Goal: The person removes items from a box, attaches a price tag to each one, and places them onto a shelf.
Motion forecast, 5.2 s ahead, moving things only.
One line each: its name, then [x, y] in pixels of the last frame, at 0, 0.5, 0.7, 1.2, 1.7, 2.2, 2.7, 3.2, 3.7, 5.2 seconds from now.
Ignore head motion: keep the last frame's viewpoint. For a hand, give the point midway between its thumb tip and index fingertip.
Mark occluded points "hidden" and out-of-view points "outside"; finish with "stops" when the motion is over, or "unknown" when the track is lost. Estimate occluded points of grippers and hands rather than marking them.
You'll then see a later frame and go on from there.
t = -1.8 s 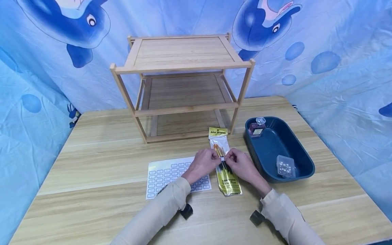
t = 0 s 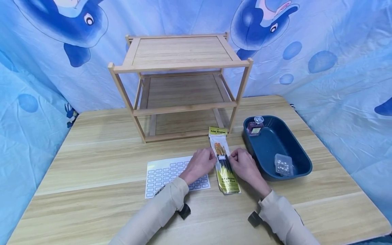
yellow pack of artist brushes: [223, 161] [223, 160] [223, 160] [225, 158] [223, 155] [223, 152] [223, 152] [223, 151] [223, 152] [224, 126]
left hand: [212, 162] [211, 162] [211, 162] [215, 156] [212, 150] [201, 146] [152, 124] [122, 111] [128, 108] [125, 108]
right hand: [229, 158] [228, 158] [229, 159] [229, 153] [226, 150] [226, 149] [227, 149] [226, 149] [227, 149] [229, 124]

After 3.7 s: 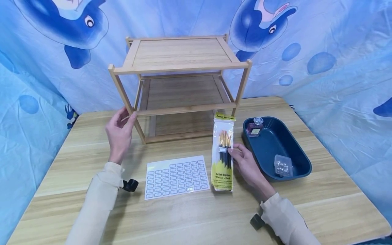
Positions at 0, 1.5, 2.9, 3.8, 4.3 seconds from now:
yellow pack of artist brushes: [223, 152] [223, 127] [215, 64] [203, 42] [197, 38]
right hand: [226, 150] [228, 124] [221, 61] [208, 36] [201, 30]

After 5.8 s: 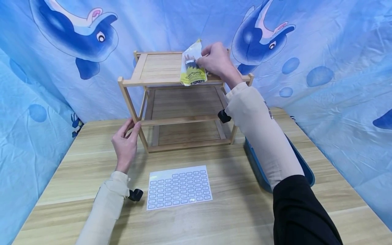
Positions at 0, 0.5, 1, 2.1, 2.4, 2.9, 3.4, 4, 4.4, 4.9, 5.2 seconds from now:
left hand: [131, 120] [130, 119] [131, 120] [131, 119] [131, 119] [131, 120] [131, 120] [137, 139] [159, 145] [185, 144] [204, 143]
right hand: [194, 59] [197, 57] [202, 55] [221, 71] [224, 85] [229, 105] [242, 116] [262, 123] [273, 130] [288, 143] [296, 149]

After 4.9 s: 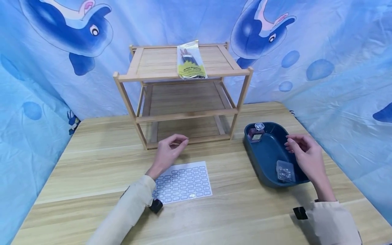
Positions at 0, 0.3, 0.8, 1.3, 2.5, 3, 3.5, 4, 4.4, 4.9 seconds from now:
left hand: [184, 141] [202, 139] [225, 135] [240, 134] [256, 129] [256, 127] stops
right hand: [288, 138] [295, 144] [308, 156] [313, 166] [311, 170] stops

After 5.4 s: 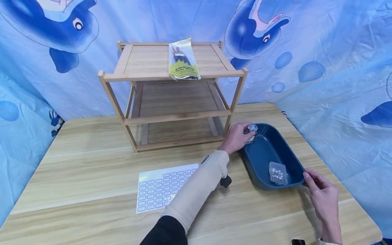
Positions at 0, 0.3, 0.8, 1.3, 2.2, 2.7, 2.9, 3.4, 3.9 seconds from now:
pink glass perfume bottle: [250, 134] [250, 135] [250, 135] [254, 135] [263, 143] [256, 149] [251, 150] [237, 154] [227, 163]
left hand: [252, 128] [252, 128] [251, 128] [255, 128] [265, 134] [259, 141] [253, 143] [239, 146] [228, 153]

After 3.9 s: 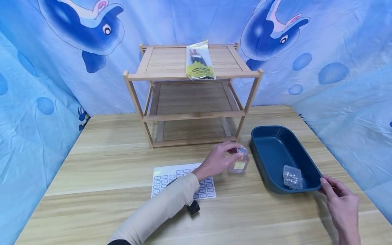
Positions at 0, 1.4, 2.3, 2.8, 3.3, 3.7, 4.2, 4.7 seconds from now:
pink glass perfume bottle: [239, 162] [231, 172] stops
left hand: [240, 153] [228, 158] [215, 151] [185, 152] [165, 154] [158, 158] [156, 164] [155, 167]
right hand: [319, 178] [320, 177] [330, 173] [275, 167] [240, 169] [223, 166] [209, 167] [201, 168]

